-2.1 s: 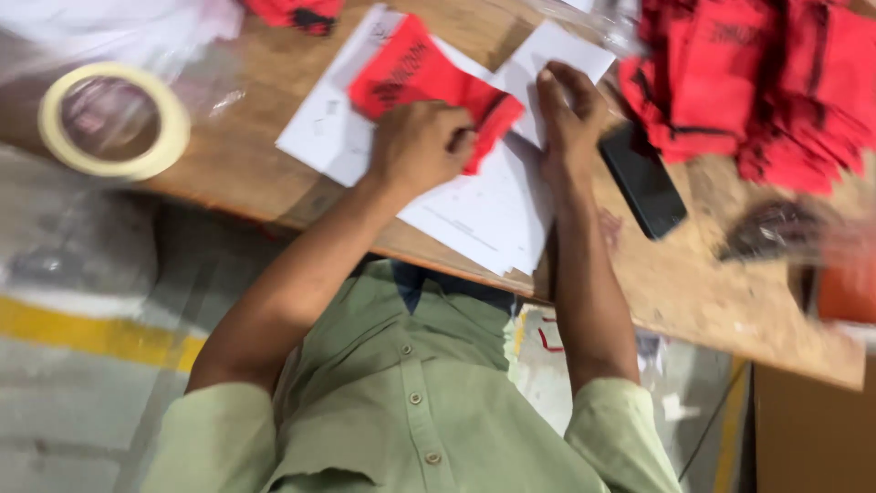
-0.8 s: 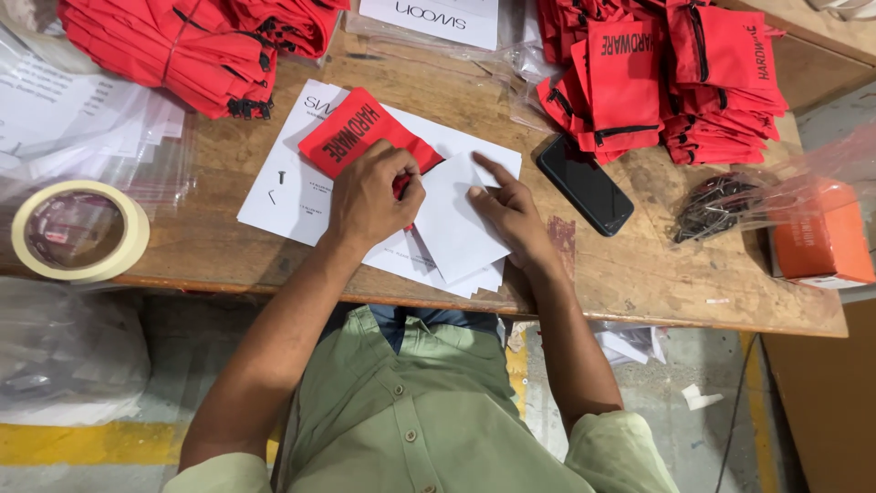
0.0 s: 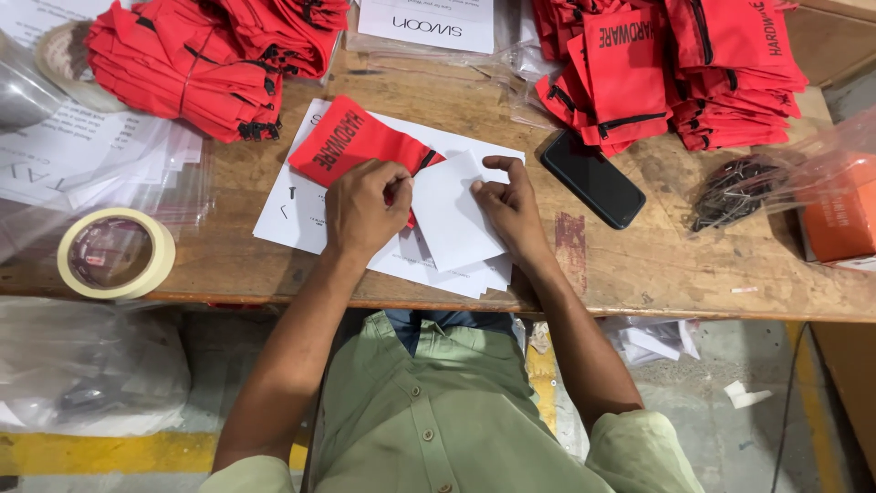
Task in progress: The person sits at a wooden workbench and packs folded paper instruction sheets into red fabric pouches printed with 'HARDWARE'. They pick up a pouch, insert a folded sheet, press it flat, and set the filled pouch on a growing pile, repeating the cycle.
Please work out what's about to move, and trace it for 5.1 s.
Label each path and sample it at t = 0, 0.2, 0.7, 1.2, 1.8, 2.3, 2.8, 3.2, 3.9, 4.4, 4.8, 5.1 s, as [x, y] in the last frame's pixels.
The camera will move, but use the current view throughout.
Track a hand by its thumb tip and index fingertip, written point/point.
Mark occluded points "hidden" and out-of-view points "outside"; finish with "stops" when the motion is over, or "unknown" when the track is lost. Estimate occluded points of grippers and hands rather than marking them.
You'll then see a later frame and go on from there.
red HARDWARE pouch: [361, 151] [368, 148] [352, 145] [365, 136] [373, 137] [393, 134] [390, 141] [386, 132] [375, 146] [363, 148] [374, 128] [384, 128]
folded white paper sheet: [456, 212] [456, 216] [443, 219] [434, 224] [436, 224] [446, 223] [442, 232] [438, 226] [450, 206] [447, 222] [446, 219] [451, 205]
left hand: [408, 182]/[403, 180] [413, 184]/[410, 184] [420, 165]/[415, 165] [428, 163]/[432, 155] [419, 187]/[416, 182] [428, 187]/[427, 182] [443, 186]/[450, 176] [432, 182]/[443, 166] [415, 211]/[415, 192] [432, 172]/[435, 157] [435, 190]/[457, 171] [413, 209]/[420, 191]
right hand: [473, 185]/[484, 165] [469, 186]/[475, 173] [452, 191]/[457, 181] [446, 192]/[448, 177] [443, 170]/[457, 157] [480, 223]/[476, 230] [473, 230]/[467, 234] [473, 221]/[469, 224] [461, 224]/[458, 231] [457, 237]/[456, 253] [447, 234]/[447, 252] [458, 222]/[453, 234]

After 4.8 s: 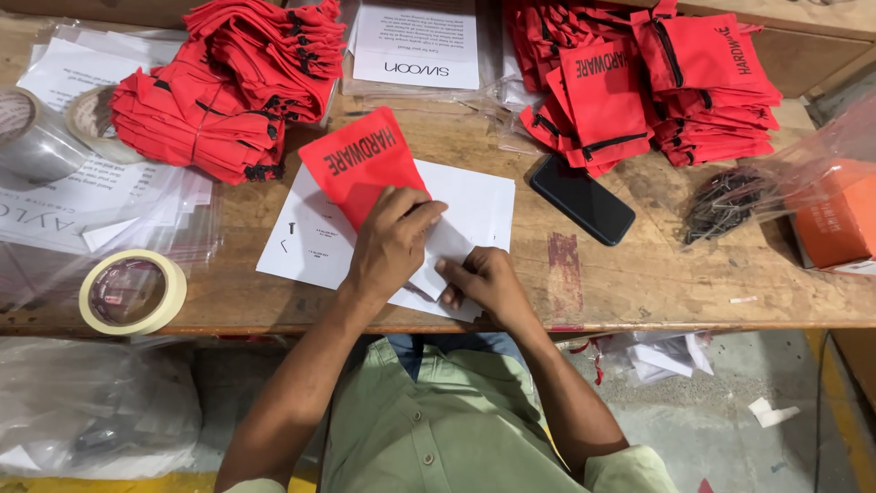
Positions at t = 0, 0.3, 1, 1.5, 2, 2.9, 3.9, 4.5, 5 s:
red HARDWARE pouch: [367, 171] [371, 171] [404, 196] [406, 209] [395, 211] [571, 89] [564, 105] stops
folded white paper sheet: [438, 251] [442, 237] [451, 230] [448, 238] hidden hidden hidden hidden hidden
left hand: [425, 223]/[443, 205] [405, 242]/[410, 225] [435, 229]/[435, 214] [438, 234]/[436, 221] [435, 249]/[437, 229] [446, 276]/[435, 248] [460, 343]/[461, 277] stops
right hand: [439, 264]/[441, 281] [449, 252]/[445, 264] [452, 253]/[462, 245] [450, 255]/[452, 227] [442, 253]/[447, 238] [603, 112]/[613, 92] [474, 229]/[495, 201] [467, 235]/[496, 208] [468, 242]/[485, 215]

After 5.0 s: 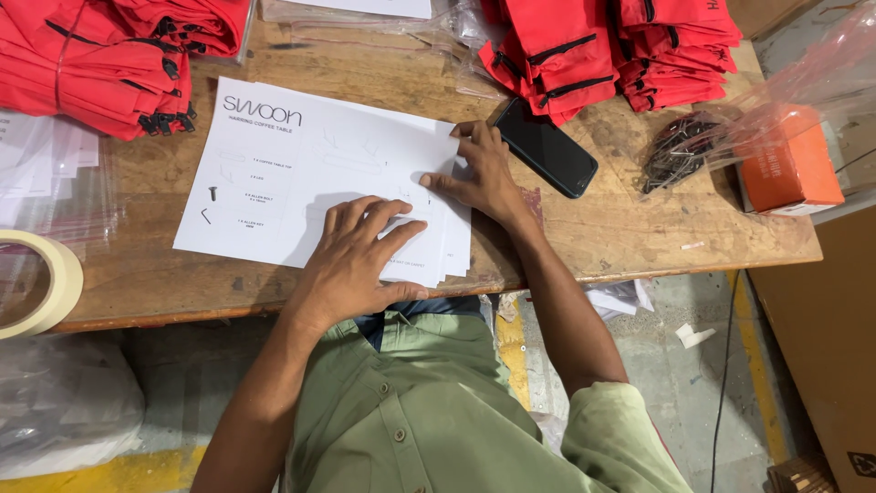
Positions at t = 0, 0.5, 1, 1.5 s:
printed Swoon instruction sheet: [322, 182] [311, 189] [293, 184] [292, 186]
left hand: [424, 302]/[420, 226] [441, 259]/[368, 155] [370, 202]/[340, 179] [371, 207]/[333, 176]
right hand: [424, 185]/[442, 152] [429, 251]/[388, 205] [590, 298]/[463, 184] outside

